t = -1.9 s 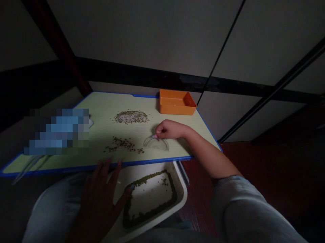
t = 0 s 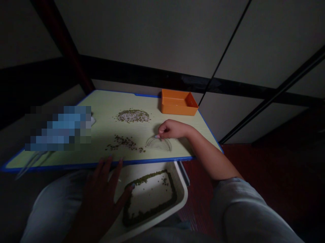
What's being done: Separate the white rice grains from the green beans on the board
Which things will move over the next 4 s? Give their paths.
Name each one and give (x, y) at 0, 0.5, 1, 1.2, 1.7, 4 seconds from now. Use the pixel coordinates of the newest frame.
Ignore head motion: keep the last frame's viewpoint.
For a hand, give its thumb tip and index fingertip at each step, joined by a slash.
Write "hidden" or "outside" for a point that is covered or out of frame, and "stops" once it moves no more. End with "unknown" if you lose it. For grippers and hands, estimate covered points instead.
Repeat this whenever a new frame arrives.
clear plastic protractor: (158, 143) (160, 144) (158, 142) (157, 142) (157, 144) (165, 119)
right hand: (157, 139)/(164, 141) (158, 140)/(164, 142) (158, 137)/(164, 139) (157, 136)/(164, 139) (155, 139)/(163, 141) (167, 114)/(170, 119)

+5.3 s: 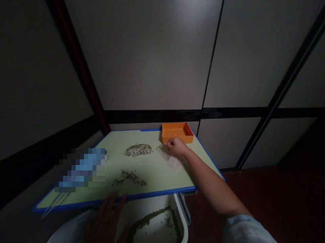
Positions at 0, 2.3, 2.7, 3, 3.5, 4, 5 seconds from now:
clear plastic protractor: (164, 150) (144, 150) (144, 151) (143, 151) (151, 147) (149, 150) (163, 147)
left hand: (124, 221)/(124, 199) (121, 223)/(124, 200) (121, 224)/(123, 200) (122, 224)/(123, 200) (121, 224)/(122, 200) (121, 225)/(123, 200) (121, 227)/(123, 201)
right hand: (165, 144)/(169, 149) (143, 149)/(147, 149) (143, 151)/(147, 150) (141, 152)/(146, 151) (150, 143)/(154, 143) (149, 147)/(152, 147) (163, 139)/(168, 141)

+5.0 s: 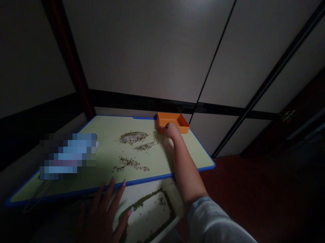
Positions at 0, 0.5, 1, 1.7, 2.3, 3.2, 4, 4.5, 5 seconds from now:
clear plastic protractor: (160, 136) (160, 138) (160, 138) (156, 139) (143, 148) (154, 138) (140, 143) (149, 140) (138, 144)
right hand: (162, 128)/(165, 130) (162, 133)/(164, 133) (161, 133)/(164, 134) (156, 136)/(159, 134) (145, 144)/(149, 145) (154, 135)/(158, 134) (141, 140)/(145, 143) (149, 136)/(152, 137) (139, 141)/(144, 146)

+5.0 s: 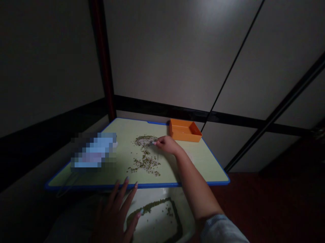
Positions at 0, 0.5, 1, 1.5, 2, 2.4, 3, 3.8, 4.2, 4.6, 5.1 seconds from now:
clear plastic protractor: (152, 147) (133, 174) (144, 159) (147, 167) (155, 172) (155, 173) (156, 163) (154, 144) (150, 146) (148, 143) (148, 144)
left hand: (134, 210)/(136, 188) (133, 210)/(125, 186) (134, 209)/(125, 185) (131, 211)/(125, 187) (131, 210)/(125, 186) (132, 209)/(125, 186) (132, 211)/(125, 186) (130, 208)/(123, 185) (128, 209)/(124, 186) stops
right hand: (153, 144)/(156, 150) (133, 168)/(140, 171) (144, 154)/(149, 158) (146, 162)/(152, 165) (153, 169)/(157, 170) (155, 171)/(159, 170) (157, 160)/(162, 160) (156, 142)/(158, 144) (153, 142)/(155, 147) stops

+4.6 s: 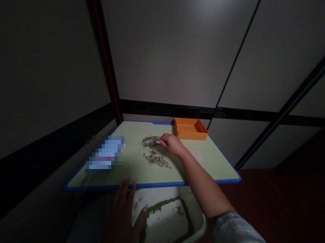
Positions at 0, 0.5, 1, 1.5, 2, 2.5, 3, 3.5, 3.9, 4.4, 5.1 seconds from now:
left hand: (141, 207)/(135, 185) (142, 209)/(136, 186) (142, 208)/(135, 186) (152, 217)/(153, 191) (149, 210)/(148, 188) (150, 211)/(149, 188) (149, 211)/(149, 187) (150, 209)/(147, 186) (150, 210)/(148, 197) (151, 212)/(149, 199) (152, 206)/(148, 182)

